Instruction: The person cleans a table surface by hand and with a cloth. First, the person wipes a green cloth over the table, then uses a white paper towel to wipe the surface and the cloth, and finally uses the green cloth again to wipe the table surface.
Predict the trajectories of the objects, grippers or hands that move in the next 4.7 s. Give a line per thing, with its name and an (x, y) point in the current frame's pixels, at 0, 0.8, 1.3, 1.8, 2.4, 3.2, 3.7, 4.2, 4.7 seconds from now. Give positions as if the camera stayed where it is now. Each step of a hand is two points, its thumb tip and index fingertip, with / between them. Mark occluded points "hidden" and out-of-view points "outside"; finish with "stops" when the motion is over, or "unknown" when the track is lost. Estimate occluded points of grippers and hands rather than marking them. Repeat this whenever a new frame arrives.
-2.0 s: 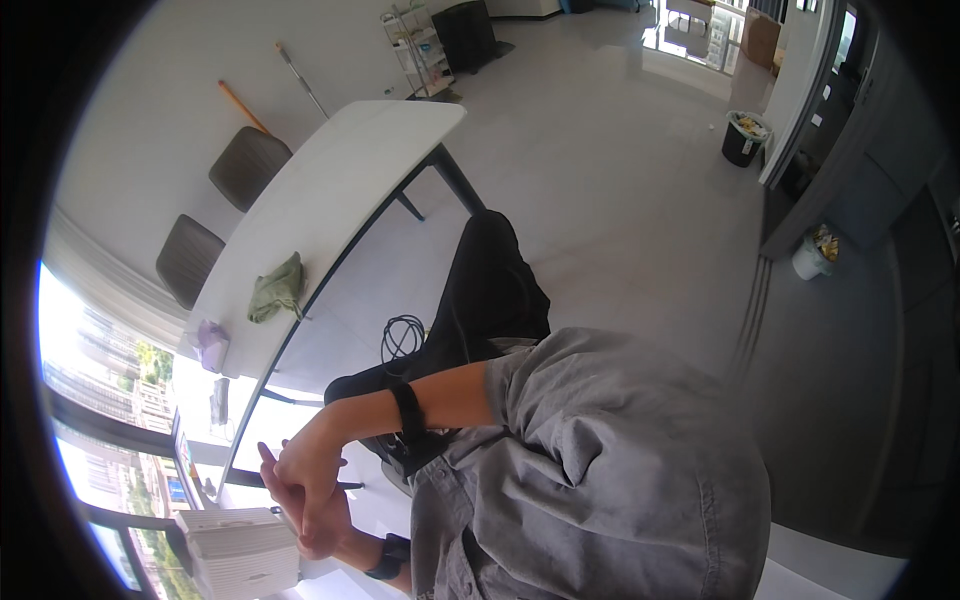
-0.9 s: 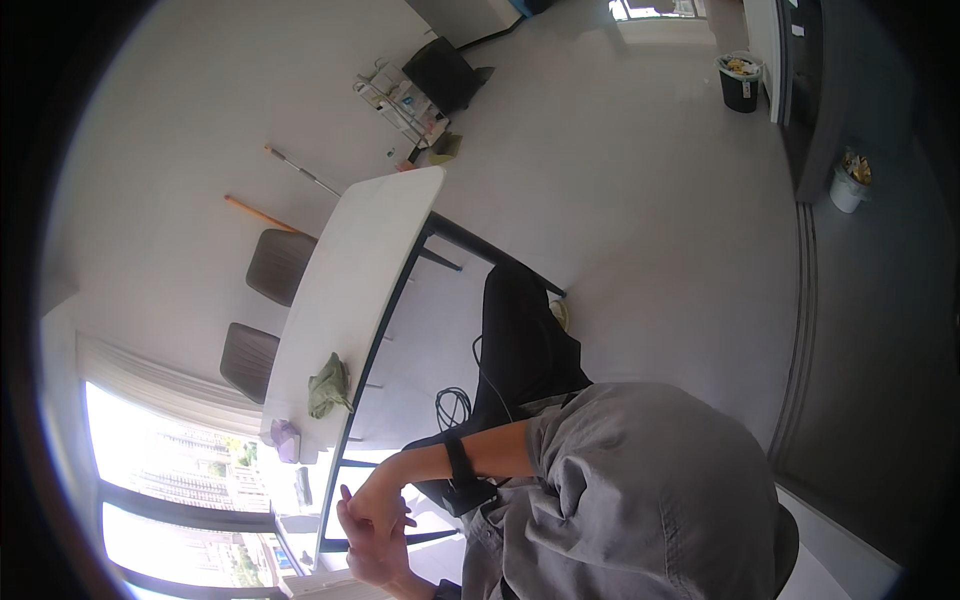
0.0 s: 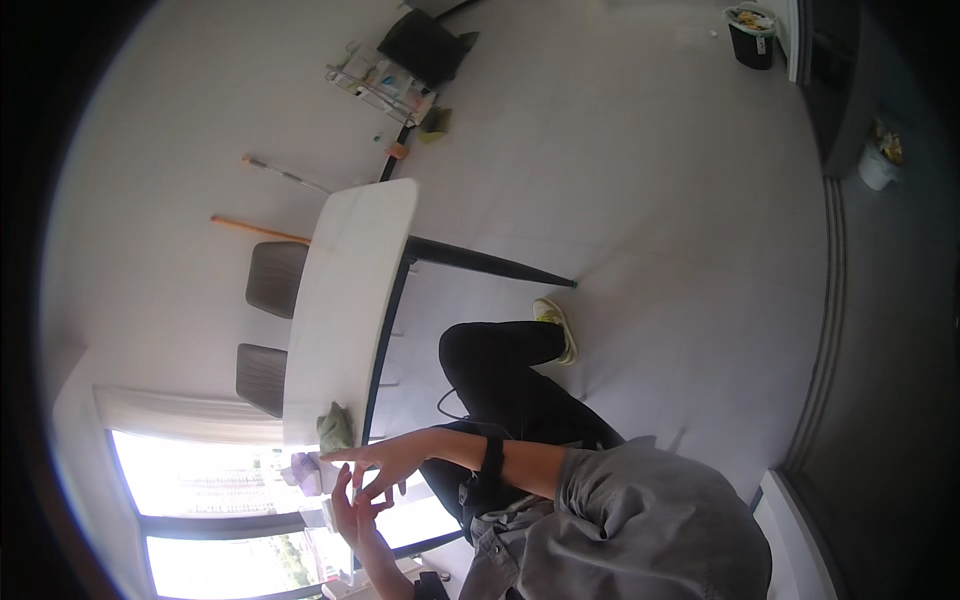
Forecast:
left hand: (358, 494)/(345, 469) (363, 489)/(379, 428) (385, 500)/(389, 434) (396, 456)/(407, 418) (401, 492)/(411, 441) (461, 521)/(454, 434) (462, 457)/(465, 440) (468, 458)/(462, 443) (464, 453)/(464, 449)
right hand: (361, 486)/(334, 453) (373, 462)/(369, 472) (396, 469)/(392, 477) (423, 464)/(441, 475) (416, 459)/(452, 467) (419, 483)/(417, 482) (431, 409)/(432, 410) (418, 435)/(413, 423) (421, 436)/(424, 425)

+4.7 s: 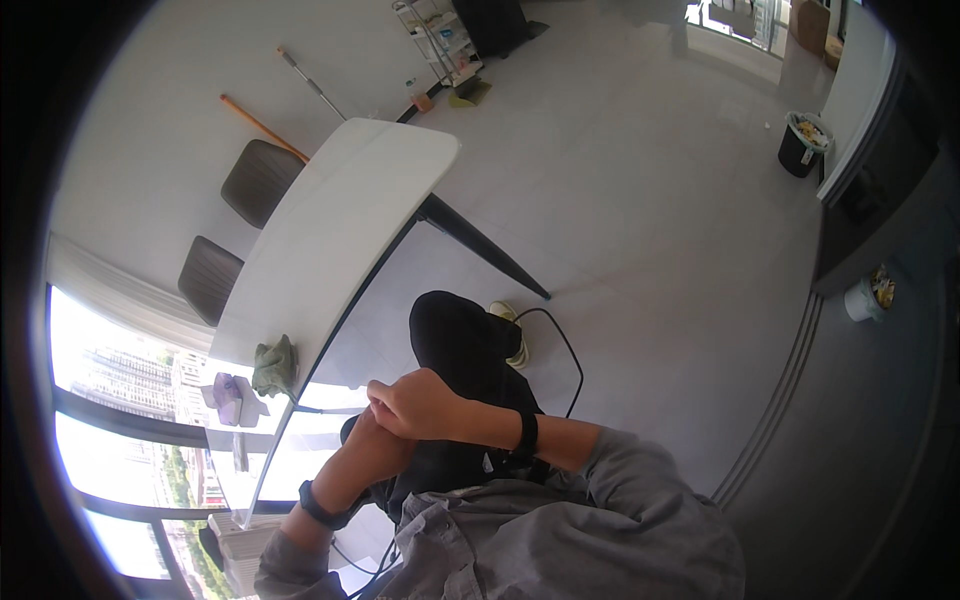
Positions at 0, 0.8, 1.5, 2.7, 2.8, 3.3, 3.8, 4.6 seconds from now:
left hand: (411, 434)/(412, 429) (384, 393)/(398, 382) (388, 437)/(453, 396) (430, 496)/(469, 424) (424, 492)/(466, 428) (479, 458)/(491, 410) (491, 478)/(487, 431) (389, 501)/(457, 423)
right hand: (375, 405)/(380, 393) (393, 340)/(387, 367) (394, 414)/(382, 398) (439, 439)/(420, 434) (412, 427)/(402, 430) (360, 385)/(377, 442) (375, 419)/(376, 463) (498, 474)/(495, 463)

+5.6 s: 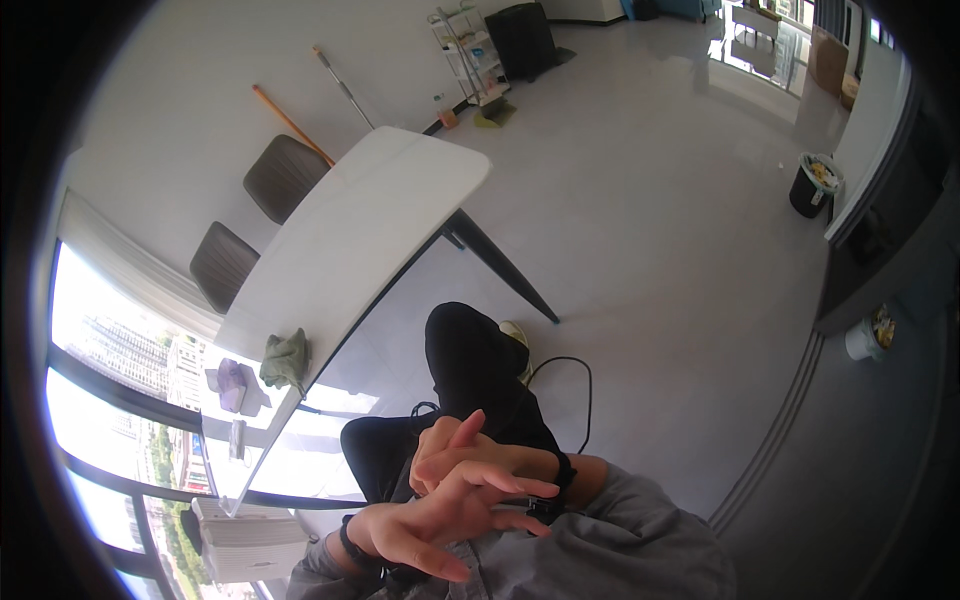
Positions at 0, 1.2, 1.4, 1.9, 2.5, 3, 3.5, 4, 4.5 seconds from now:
left hand: (466, 562)/(512, 472) (378, 420)/(399, 419) (373, 416)/(387, 408) (457, 440)/(455, 414) (447, 451)/(451, 416) (440, 453)/(451, 429) (444, 474)/(448, 448) (441, 456)/(441, 438) (448, 453)/(453, 435)
right hand: (536, 539)/(560, 494) (428, 389)/(407, 389) (431, 383)/(410, 381) (423, 426)/(444, 406) (415, 432)/(434, 417) (414, 436)/(424, 416) (411, 441)/(418, 425) (407, 426)/(405, 413) (412, 419)/(413, 407)

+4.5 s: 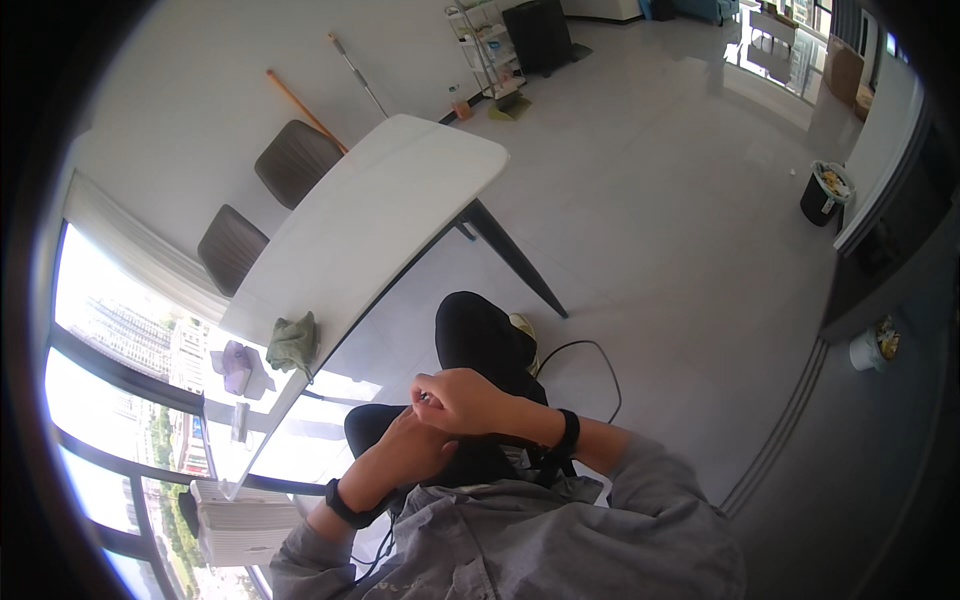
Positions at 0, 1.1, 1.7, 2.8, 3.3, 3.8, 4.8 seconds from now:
left hand: (453, 442)/(460, 424) (497, 504)/(527, 465) (523, 469)/(547, 436) (385, 396)/(413, 411) (505, 475)/(514, 466) (501, 474)/(504, 419) (388, 356)/(443, 366)
right hand: (419, 406)/(420, 393) (407, 390)/(409, 450) (422, 377)/(439, 433) (441, 409)/(446, 439) (493, 540)/(456, 502) (477, 559)/(469, 534) (437, 472)/(398, 436)

